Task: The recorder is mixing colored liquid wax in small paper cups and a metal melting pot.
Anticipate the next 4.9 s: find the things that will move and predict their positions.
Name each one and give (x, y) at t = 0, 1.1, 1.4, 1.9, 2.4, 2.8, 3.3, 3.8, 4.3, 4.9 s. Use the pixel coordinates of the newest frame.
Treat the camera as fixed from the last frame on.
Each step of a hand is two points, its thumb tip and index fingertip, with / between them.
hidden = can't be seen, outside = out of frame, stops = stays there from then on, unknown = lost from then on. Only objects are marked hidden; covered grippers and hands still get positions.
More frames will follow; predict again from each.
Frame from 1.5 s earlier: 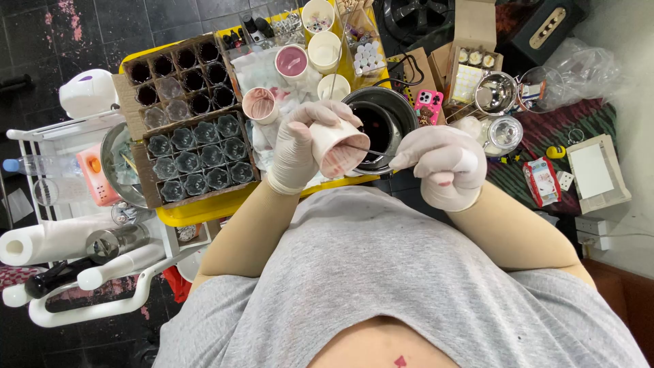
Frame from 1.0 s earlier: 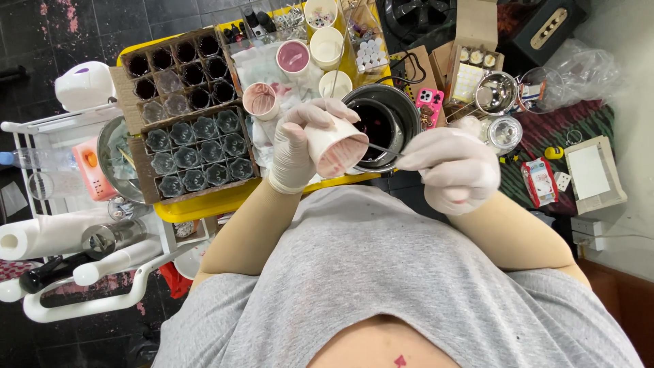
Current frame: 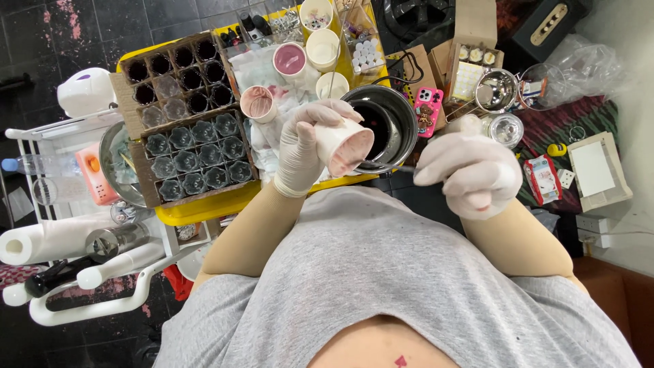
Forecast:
thin metal spatula: (407, 169) (390, 173) (384, 170) (392, 172) (389, 161) (395, 168) (389, 160) (378, 163) (374, 152) (387, 155)
left hand: (302, 131)/(338, 126) (312, 116)/(341, 121) (310, 115)/(339, 119) (310, 115)/(339, 121) (308, 108)/(339, 119) (312, 108)/(343, 120) (315, 107)/(346, 122) (314, 108)/(344, 122) (314, 107)/(344, 120) (313, 102)/(343, 119)
right hand: (472, 200)/(446, 188) (431, 237)/(422, 202) (413, 237)/(411, 200) (431, 235)/(424, 199) (432, 220)/(422, 190) (432, 231)/(425, 197) (421, 220)/(417, 189) (398, 222)/(402, 191) (398, 205)/(400, 179) (415, 217)/(415, 188)

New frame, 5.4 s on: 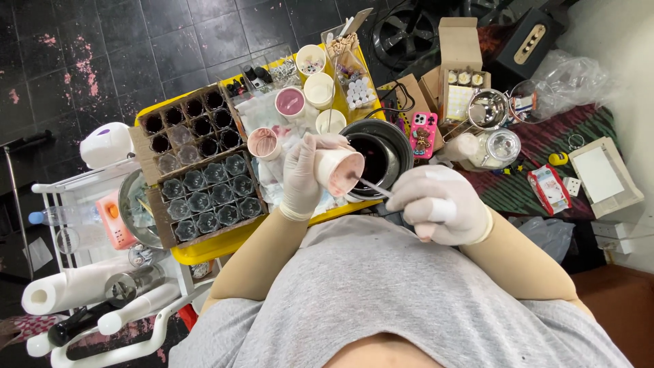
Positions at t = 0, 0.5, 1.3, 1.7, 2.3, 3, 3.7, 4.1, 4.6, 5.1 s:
paper cup with pale pink wax: (339, 171) (338, 165) (343, 167) (339, 168) (326, 166) (328, 170) (339, 174) (345, 172) (342, 165) (316, 156)
thin metal spatula: (382, 191) (381, 189) (384, 194) (375, 193) (359, 198) (352, 194) (356, 191) (368, 181) (383, 163) (354, 185)
left hand: (306, 139)/(334, 148) (303, 131)/(337, 140) (308, 132)/(340, 143) (305, 133)/(337, 144) (285, 133)/(312, 140) (291, 136)/(317, 145) (306, 137)/(337, 152) (311, 127)/(354, 151) (305, 121)/(339, 142) (277, 115)/(306, 132)
right hand: (413, 242)/(409, 219) (419, 227)/(413, 212) (406, 235)/(407, 217) (397, 242)/(399, 217) (393, 239)/(388, 216) (383, 246)/(379, 221) (376, 239)/(378, 214) (386, 205)/(392, 197) (446, 173)/(422, 169) (394, 222)/(386, 208)

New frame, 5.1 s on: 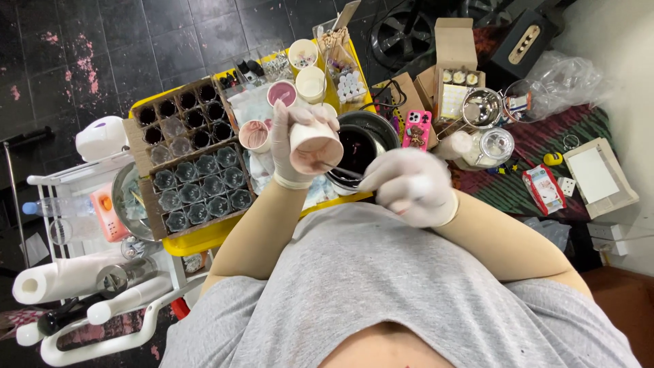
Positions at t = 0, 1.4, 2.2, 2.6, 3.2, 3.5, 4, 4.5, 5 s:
paper cup with pale pink wax: (315, 148) (312, 134) (313, 136) (304, 143) (199, 143) (210, 117) (209, 75) (232, 74) (231, 71)
thin metal spatula: (353, 174) (356, 185) (349, 188) (339, 184) (404, 123) (429, 124) (432, 141) (437, 148) (434, 146)
left hand: (277, 106)/(305, 124) (271, 102)/(302, 116) (271, 111)/(301, 119) (263, 120)/(298, 126) (157, 156)/(210, 125) (170, 136)/(224, 112) (237, 105)/(225, 80) (262, 102)/(231, 78) (264, 95)/(236, 83)
right hand: (391, 211)/(383, 198) (385, 223)/(391, 215) (381, 243)/(378, 221) (372, 232)/(365, 216) (474, 104)/(445, 118) (495, 109)/(467, 124) (499, 138)/(469, 147) (502, 157)/(473, 162) (499, 151)/(469, 159)

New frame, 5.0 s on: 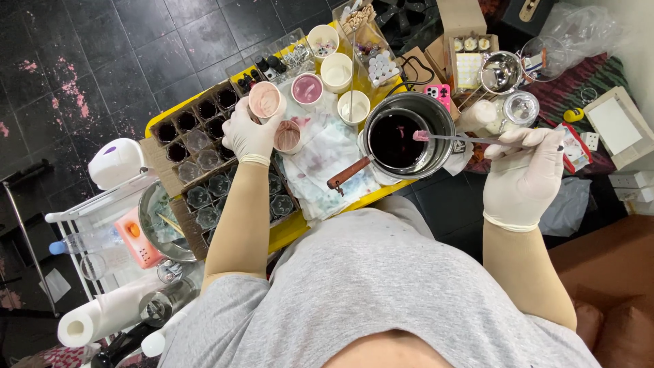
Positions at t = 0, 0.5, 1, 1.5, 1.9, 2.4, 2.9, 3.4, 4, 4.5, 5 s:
paper cup with pale pink wax: (265, 101) (277, 127) stops
paper cup with streaky pink wax: (287, 137) (287, 137) (288, 139) (284, 144) (286, 149) (305, 155) (332, 201) (331, 203) (328, 203) (331, 203) (334, 204)
thin metal spatula: (482, 140) (484, 134) (429, 141) (419, 153) (433, 143) (456, 135) (441, 124) (442, 115) (451, 110) (456, 107) (428, 127)
left hand: (286, 109)/(255, 101) (290, 125)/(246, 111) (309, 149)/(250, 118) (304, 152)/(239, 121) (309, 154)/(233, 122) (326, 168)/(300, 128) (331, 212)/(330, 173) (333, 209)/(342, 189) (328, 207)/(336, 185) (330, 206)/(340, 185) (334, 207)/(343, 186)
right hand: (563, 138)/(527, 151) (570, 132)/(532, 145) (461, 141)/(451, 139) (438, 159)/(428, 157) (469, 137)/(454, 133) (507, 113)/(499, 103) (481, 96)/(465, 83) (475, 84)/(461, 75) (483, 79)/(472, 71) (507, 70)/(494, 59) (451, 126)/(440, 122)

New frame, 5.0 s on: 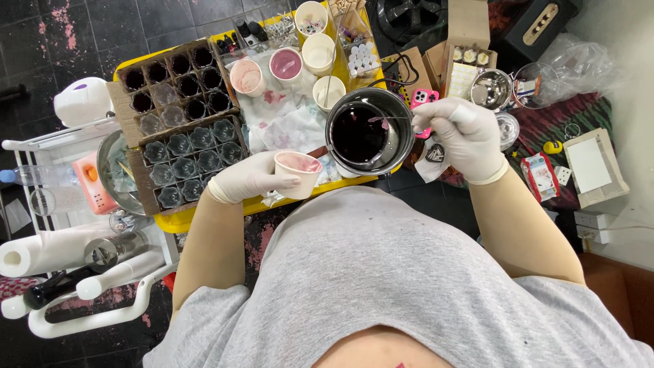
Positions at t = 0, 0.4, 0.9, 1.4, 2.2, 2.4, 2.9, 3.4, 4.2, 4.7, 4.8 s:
paper cup with streaky pink wax: (297, 173) (298, 172) (295, 172) (287, 176) (263, 161) (276, 166) (278, 170) (279, 169) (335, 155) (336, 161) (335, 164)
thin metal spatula: (407, 118) (397, 130) (388, 126) (396, 128) (398, 133) (412, 125) (427, 112) (429, 107) (368, 174) (379, 158) (378, 177)
left hand: (300, 181)/(315, 164) (301, 178)/(314, 163) (297, 182)/(310, 163) (290, 186)/(304, 166) (272, 188)/(278, 131) (284, 188)/(292, 152) (283, 187)/(296, 158) (283, 184)/(294, 157) (353, 179)/(342, 127) (346, 189)/(342, 141) (346, 189)/(342, 142)
right hand: (428, 120)/(418, 114) (415, 135)/(405, 131) (408, 132)/(398, 127) (419, 126)/(409, 120) (432, 117)/(420, 109) (447, 104)/(435, 90) (467, 85)/(458, 70) (488, 68)/(475, 57) (420, 240)/(395, 207) (421, 204)/(415, 186) (414, 228)/(412, 205)

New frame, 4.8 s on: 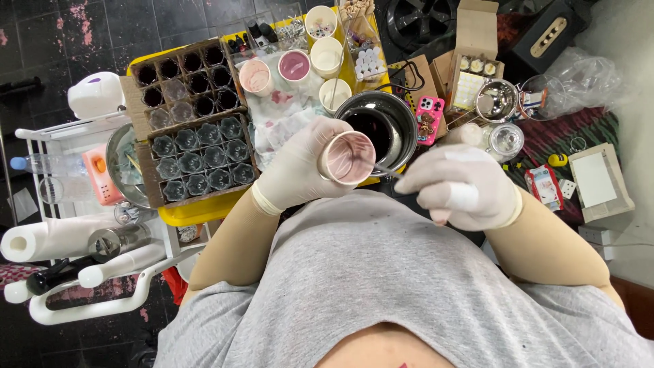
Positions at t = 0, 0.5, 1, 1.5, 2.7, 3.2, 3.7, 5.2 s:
paper cup with streaky pink wax: (346, 158) (350, 159) (349, 157) (349, 158) (330, 145) stops
thin metal spatula: (391, 173) (384, 160) (389, 175) (401, 172) (399, 135) (392, 166) (391, 160) (378, 152)
left hand: (356, 184)/(355, 136) (357, 185)/(358, 137) (355, 184)/(357, 134) (354, 185)/(359, 137) (337, 179)/(341, 127) (335, 177)/(340, 128) (337, 178)/(341, 133) (334, 179)/(334, 127)
right hand: (426, 224)/(424, 202) (405, 205)/(418, 193) (425, 217)/(426, 196) (435, 206)/(436, 195) (472, 159)/(446, 155) (454, 196)/(431, 192) (432, 191)/(424, 184) (413, 187)/(409, 175)

